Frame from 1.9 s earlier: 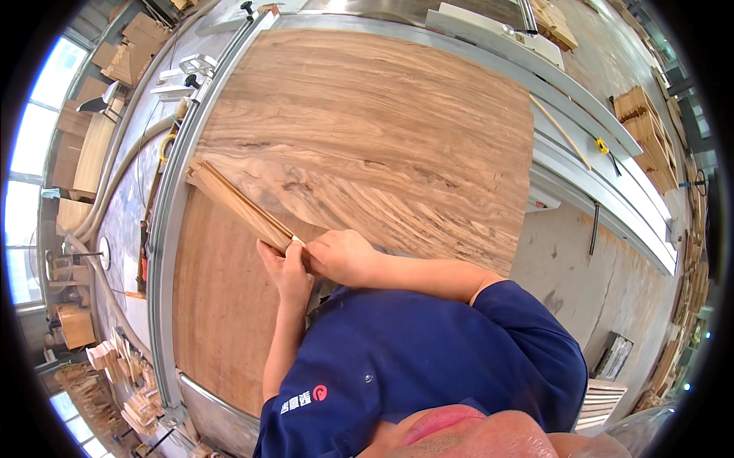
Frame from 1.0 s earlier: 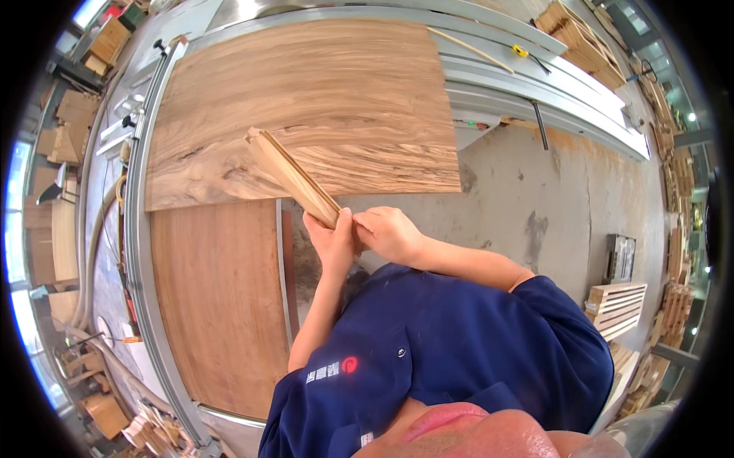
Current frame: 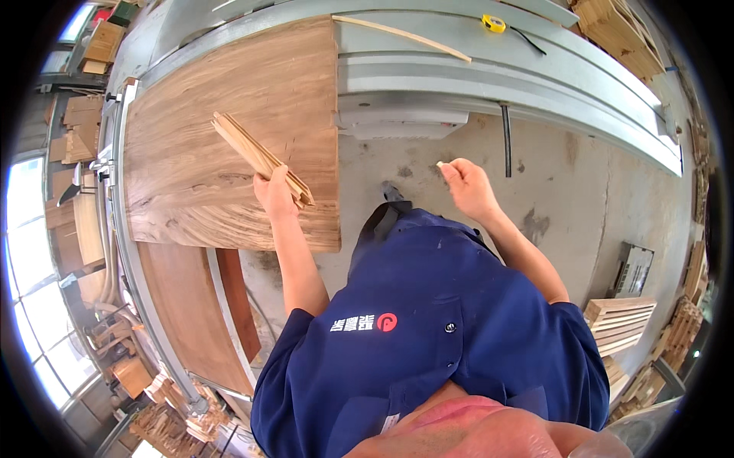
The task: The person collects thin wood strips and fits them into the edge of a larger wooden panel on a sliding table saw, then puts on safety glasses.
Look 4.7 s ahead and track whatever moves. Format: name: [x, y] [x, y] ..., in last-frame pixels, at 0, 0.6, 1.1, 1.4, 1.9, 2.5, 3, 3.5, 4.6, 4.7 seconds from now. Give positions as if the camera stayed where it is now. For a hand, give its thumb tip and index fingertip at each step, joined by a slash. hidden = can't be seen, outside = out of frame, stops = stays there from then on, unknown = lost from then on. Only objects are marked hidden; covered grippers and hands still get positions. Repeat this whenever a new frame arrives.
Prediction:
bundle of short wood strips: [262, 158] [237, 156] [220, 156] stops
small wood piece: [440, 165] [450, 28] [433, 32] stops
left hand: [282, 166]/[272, 164] [259, 161]/[240, 166] [274, 85]/[249, 89] [295, 23]/[282, 23] [301, 7]/[289, 3] stops
right hand: [444, 165]/[445, 174] [456, 32]/[457, 36] [438, 32]/[443, 35] [435, 27]/[439, 27] outside outside outside outside unknown

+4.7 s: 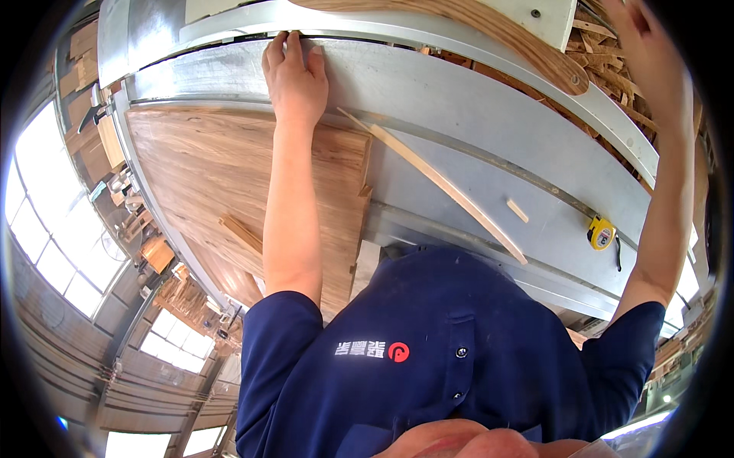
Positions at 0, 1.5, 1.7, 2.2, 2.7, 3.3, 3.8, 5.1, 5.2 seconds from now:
long thin wood strip: [454, 191] [454, 191] [454, 191] [454, 191] [454, 191] [454, 191] [454, 191] [421, 118] [419, 117]
right hand: [597, 20]/[635, 53] [499, 130]/[509, 139] [492, 128]/[503, 137] [510, 132]/[528, 159] [610, 31]/[616, 32] [604, 26]/[615, 30] [617, 14]/[619, 1] [537, 195]/[535, 187] [538, 192]/[536, 183]

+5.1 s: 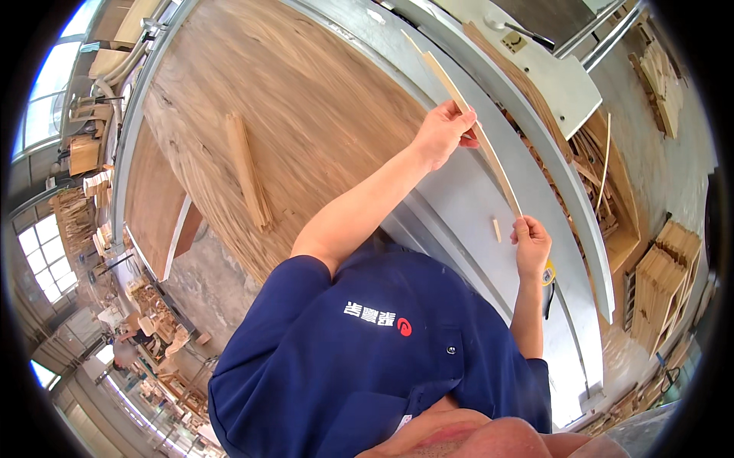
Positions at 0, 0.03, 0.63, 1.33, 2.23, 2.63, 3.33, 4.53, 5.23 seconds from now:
long thin wood strip: [479, 133] [480, 131] [484, 114] [476, 102] [439, 44] [433, 39] [420, 31] [406, 19] [401, 17]
left hand: [472, 113]/[475, 115] [472, 111]/[475, 112] [467, 92]/[477, 85] [459, 78]/[468, 74] [416, 25]/[405, 15] [404, 17]/[397, 7] [403, 17]/[393, 4] stops
right hand: [519, 219]/[516, 217] [520, 217]/[518, 215] [530, 203]/[533, 196] [525, 191]/[518, 187] [501, 102]/[495, 100] [493, 95]/[485, 95] [482, 81]/[475, 80] [461, 61]/[455, 62] [452, 55]/[448, 56]

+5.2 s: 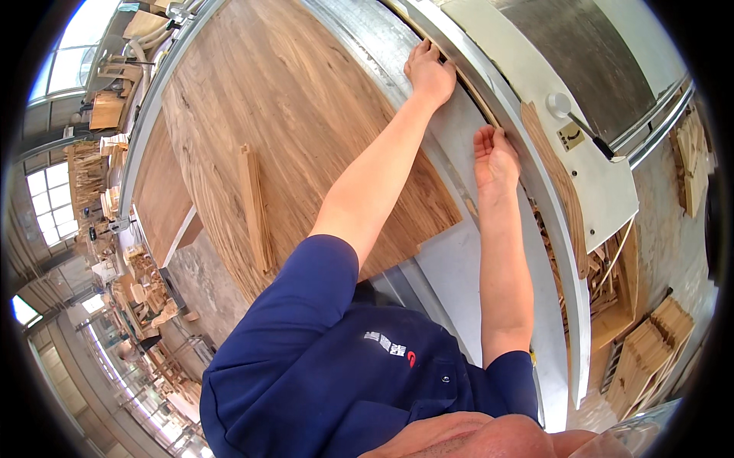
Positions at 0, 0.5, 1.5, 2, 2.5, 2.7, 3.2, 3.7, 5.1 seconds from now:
long thin wood strip: [452, 65] [440, 53] [427, 36] [436, 46] [504, 141] [521, 195] [512, 196] [501, 191] [358, 25]
left hand: [451, 63]/[444, 43] [442, 48]/[433, 37] [420, 30]/[418, 29] [432, 44]/[431, 41] [502, 137]/[502, 129] [510, 160]/[512, 150] [513, 179]/[523, 182] [489, 157]/[504, 165] [359, 27]/[365, 29]
right hand: [499, 127]/[493, 127] [489, 110]/[482, 111] [470, 87]/[467, 87] [482, 104]/[479, 104] [554, 230]/[543, 230] [546, 288]/[533, 288] [512, 304]/[500, 299] [518, 303]/[506, 297] [491, 265]/[499, 256]

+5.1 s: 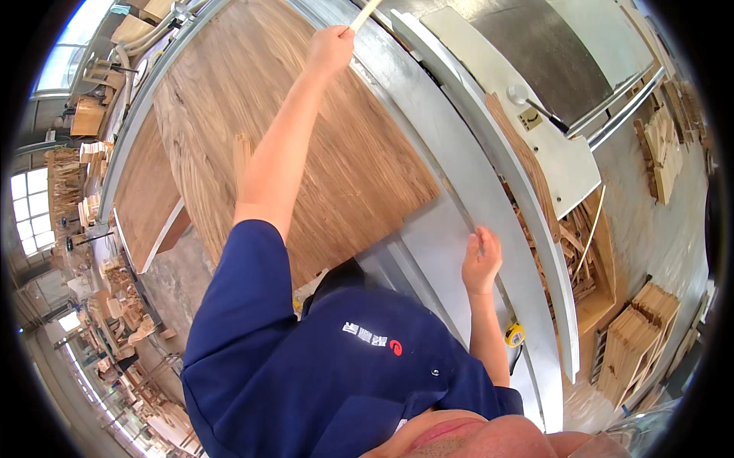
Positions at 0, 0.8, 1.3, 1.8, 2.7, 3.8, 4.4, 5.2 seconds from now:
long thin wood strip: [350, 31] [329, 54] [323, 50] [320, 46] [335, 49] [431, 104] [439, 102] [434, 98]
left hand: [351, 32]/[355, 35] [363, 37]/[361, 40] [361, 31]/[358, 35] [356, 31]/[352, 37] [367, 30]/[367, 29] [409, 63]/[414, 60] [408, 59]/[420, 58] [416, 70]/[417, 66]
right hand: [470, 237]/[476, 229] [458, 244]/[465, 232] [458, 244]/[465, 232] [458, 245]/[466, 233] [456, 244]/[464, 232] [460, 183]/[469, 171] [469, 176]/[473, 167] [463, 165]/[465, 154]

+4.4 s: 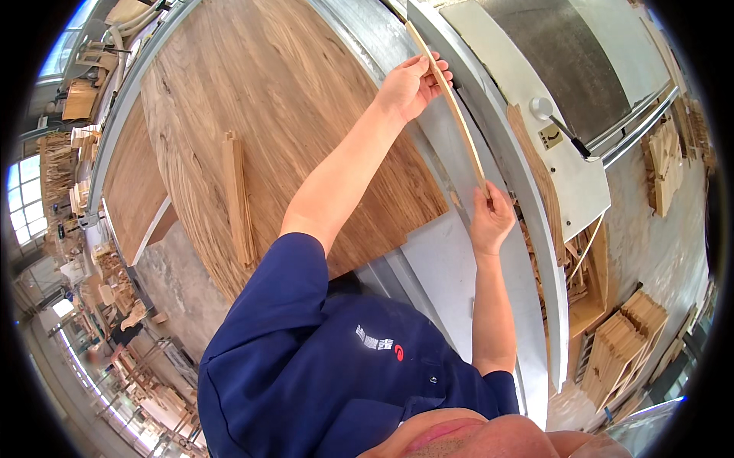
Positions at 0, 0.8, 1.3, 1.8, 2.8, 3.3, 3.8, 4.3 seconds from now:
long thin wood strip: [454, 109] [448, 102] [448, 89] stops
left hand: [425, 56]/[438, 57] [431, 68]/[432, 63] [429, 62]/[418, 54] [434, 61]/[418, 48] stops
right hand: [478, 191]/[484, 181] [473, 178]/[476, 166] [476, 158]/[479, 149] [487, 149]/[482, 147] [488, 143]/[479, 145] [485, 144]/[478, 144] [492, 148]/[488, 145] [482, 148]/[481, 145]

